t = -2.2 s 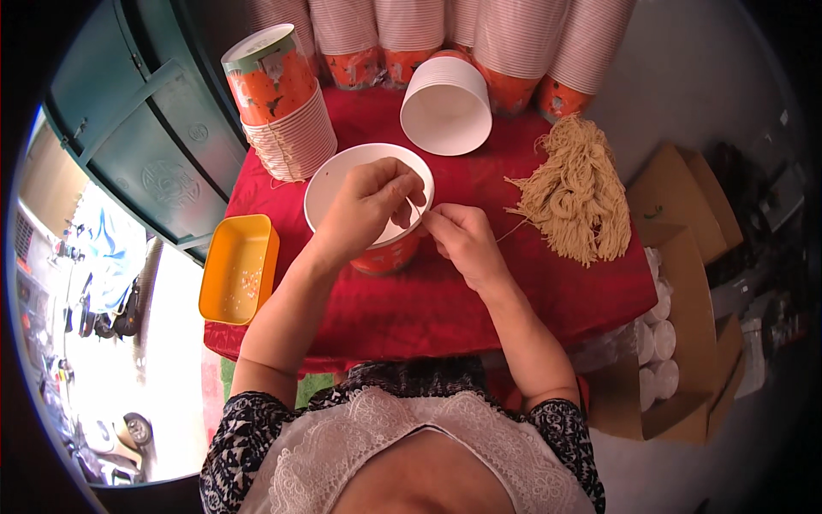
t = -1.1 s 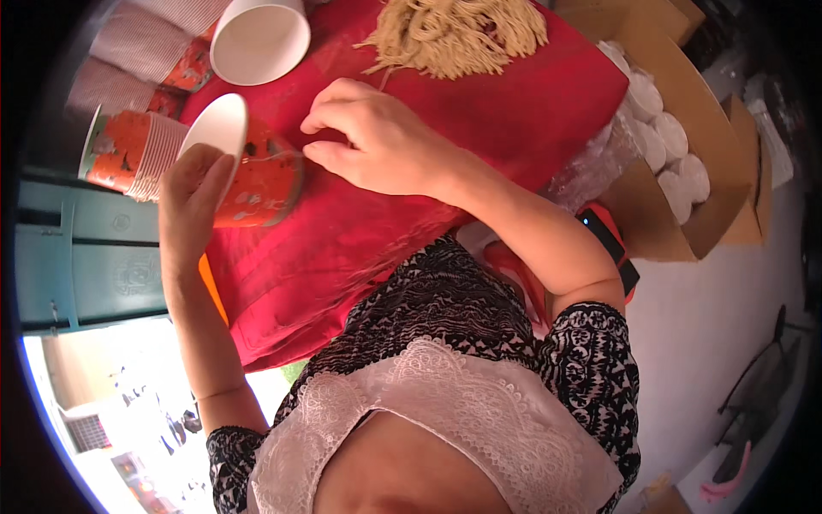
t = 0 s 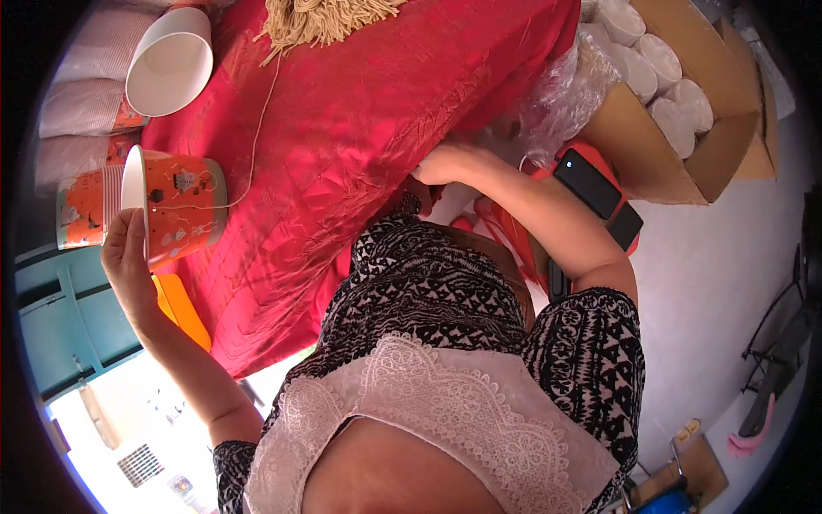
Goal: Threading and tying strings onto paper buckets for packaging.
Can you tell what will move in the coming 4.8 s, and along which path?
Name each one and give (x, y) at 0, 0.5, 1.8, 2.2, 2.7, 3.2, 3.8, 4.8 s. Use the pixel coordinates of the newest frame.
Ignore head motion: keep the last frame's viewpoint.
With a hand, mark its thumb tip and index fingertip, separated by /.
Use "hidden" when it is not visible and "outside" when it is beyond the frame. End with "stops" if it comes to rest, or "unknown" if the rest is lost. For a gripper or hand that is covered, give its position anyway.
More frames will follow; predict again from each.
orange and white paper bucket: (175, 206) (175, 206) (171, 195) (167, 206) (162, 206) (150, 218) (135, 216) (139, 207)
piece of tan string: (250, 177) (249, 179) (253, 166) (246, 175) (243, 141) (217, 144) (191, 149) (177, 175)
left hand: (133, 216)/(143, 216) (134, 215)/(142, 216) (157, 183)/(164, 194) (174, 182)/(179, 181) (170, 186)/(179, 186) (166, 210)/(173, 219) (153, 197)/(160, 210) (161, 189)/(169, 186)
right hand: (408, 162)/(393, 147) (379, 151)/(377, 120) (452, 188)/(446, 175) (353, 267)/(362, 265) (206, 194)/(208, 172) (193, 196)/(195, 193) (192, 192)/(198, 194) (178, 171)/(188, 180)

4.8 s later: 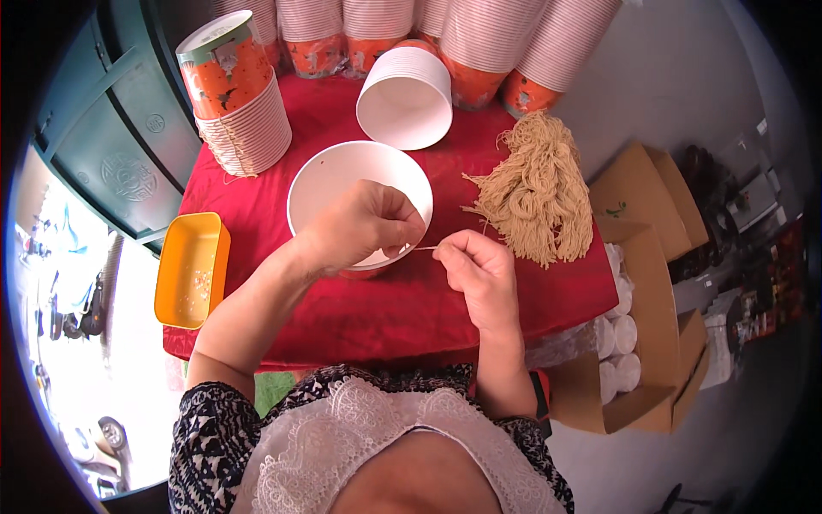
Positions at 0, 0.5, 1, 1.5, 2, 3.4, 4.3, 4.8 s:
piece of tan string: (434, 248) (433, 227) (425, 219) (421, 221) (420, 219) (418, 215) stops
left hand: (409, 235)/(412, 240) (415, 234)/(410, 236) (408, 237)/(413, 234) (406, 236)/(411, 231) (408, 236)/(412, 229) (408, 230)/(407, 224) (406, 223)/(407, 215) (405, 227)/(408, 215)
right hand: (440, 248)/(435, 258) (441, 226)/(436, 218) (430, 235)/(426, 216) (421, 233)/(423, 222) (422, 228)/(424, 221) (426, 232)/(426, 217) (416, 234)/(423, 231) (414, 235)/(421, 232)

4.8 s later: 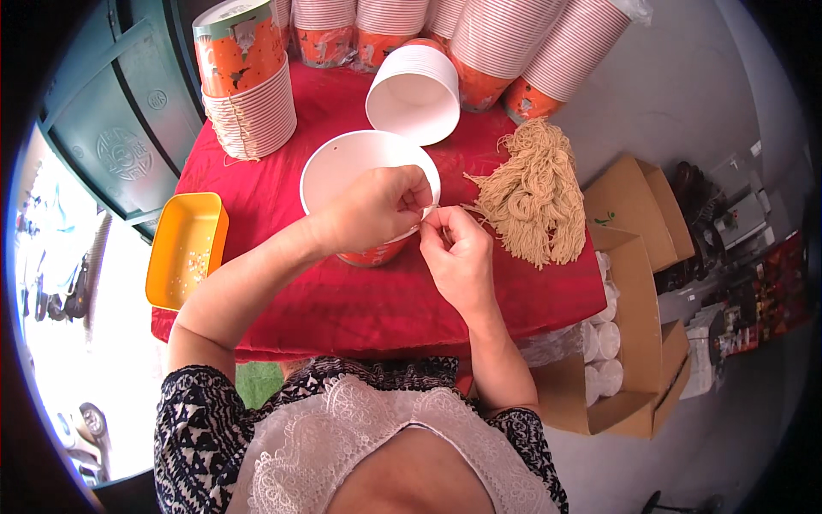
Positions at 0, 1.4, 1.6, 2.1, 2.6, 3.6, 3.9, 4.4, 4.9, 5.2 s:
piece of tan string: (433, 208) (443, 202) (444, 204) (432, 216) (429, 230) (423, 220) (421, 219) (426, 217) (439, 238) (439, 237)
left hand: (416, 222)/(419, 212) (415, 215)/(416, 208) (415, 216)/(415, 211) (402, 207)/(397, 205) (407, 206)/(403, 201) (408, 217)/(409, 214) (408, 212)/(409, 210) (412, 223)/(414, 216) (404, 218)/(404, 216) (402, 217)/(400, 215)
right hand: (423, 230)/(430, 227) (428, 221)/(437, 218) (432, 227)/(440, 226) (426, 239)/(432, 238) (434, 232)/(437, 232) (426, 223)/(429, 221) (422, 223)/(424, 224) (428, 221)/(421, 222) (451, 248)/(459, 237) (457, 250)/(457, 243)

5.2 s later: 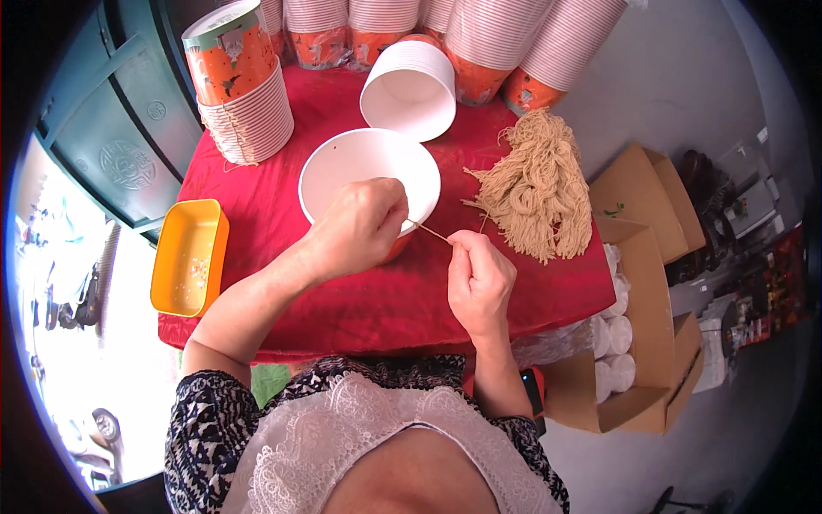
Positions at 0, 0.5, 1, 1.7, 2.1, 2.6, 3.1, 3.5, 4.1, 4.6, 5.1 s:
orange and white paper bucket: (369, 194) (370, 194) (376, 239) (337, 198) (334, 206) (334, 206) (334, 206) (334, 206) (334, 206) (334, 214) (333, 216)
piece of tan string: (437, 234) (470, 230) (445, 216) (435, 197) (427, 199) (429, 205) (422, 208) (412, 204) (399, 210) (406, 200) (404, 194)
left hand: (399, 215)/(396, 213) (374, 164)/(382, 162) (296, 272)/(314, 248) (358, 245)/(357, 237) (412, 304)/(412, 274) (405, 315)/(404, 293) (412, 308)/(411, 295) (402, 306)/(398, 311) (367, 303)/(365, 294) (325, 272)/(320, 263) (330, 276)/(318, 263)
right hand: (457, 245)/(455, 239) (400, 238)/(402, 219) (451, 224)/(447, 235) (531, 239)/(503, 239) (522, 230)/(496, 231) (509, 240)/(493, 249) (501, 238)/(488, 246) (484, 240)/(465, 245) (392, 299)/(397, 299) (386, 282)/(395, 291) (386, 280)/(395, 287)

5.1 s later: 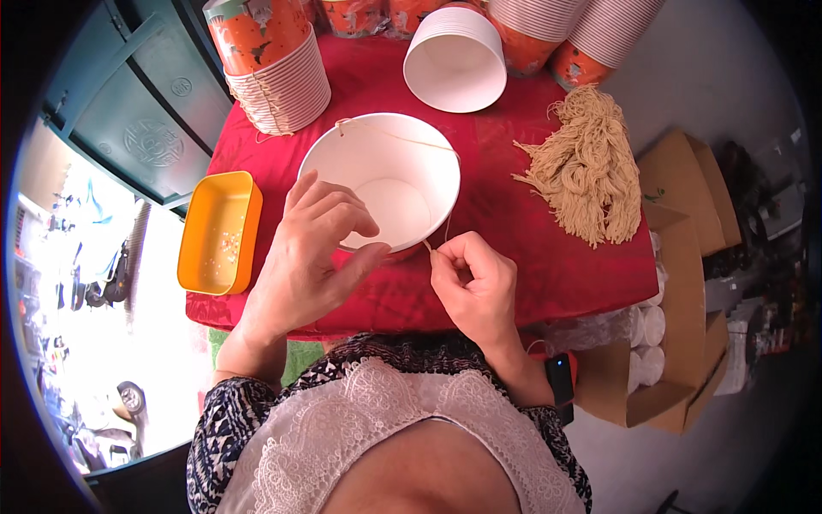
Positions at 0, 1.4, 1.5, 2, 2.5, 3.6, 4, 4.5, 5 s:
piece of tan string: (457, 164) (453, 155) (454, 155) (451, 151) (423, 178) (430, 169) (432, 171) (438, 177) (438, 170)
left hand: (376, 250)/(364, 236) (403, 238)/(391, 234) (409, 239)/(394, 242) (433, 231)/(416, 240) (434, 237)/(428, 234) (430, 212)/(421, 228) (427, 210)/(418, 215) (427, 211)/(420, 213) (423, 229)/(421, 220)
right hand: (435, 256)/(444, 263) (430, 247)/(434, 241) (427, 247)/(431, 242) (436, 243)/(440, 238) (458, 204)/(451, 189) (440, 220)/(448, 212) (445, 221)/(453, 220) (439, 230)/(445, 230) (450, 217)/(452, 214)

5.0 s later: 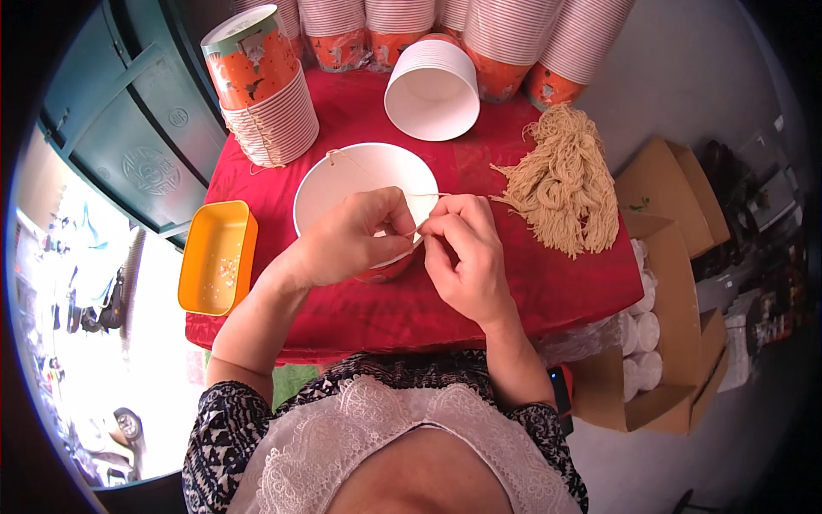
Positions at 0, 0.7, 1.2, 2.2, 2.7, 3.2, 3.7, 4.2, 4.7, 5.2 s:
piece of tan string: (416, 194) (410, 200) (410, 198) (408, 193) (409, 195) (411, 208) (410, 205) (409, 195) (409, 199) (417, 214)
left hand: (405, 249)/(402, 240) (402, 241)/(396, 235) (401, 244)/(391, 238) (399, 241)/(393, 237) (400, 235)/(394, 238) stops
right hand: (429, 237)/(430, 233) (420, 234)/(407, 216) (420, 239)/(422, 233) (426, 241)/(427, 228) (420, 244)/(418, 229) (413, 242)/(418, 237) (419, 234)/(421, 229) (415, 239)/(417, 232) (413, 246)/(417, 240) (414, 249)/(414, 240)

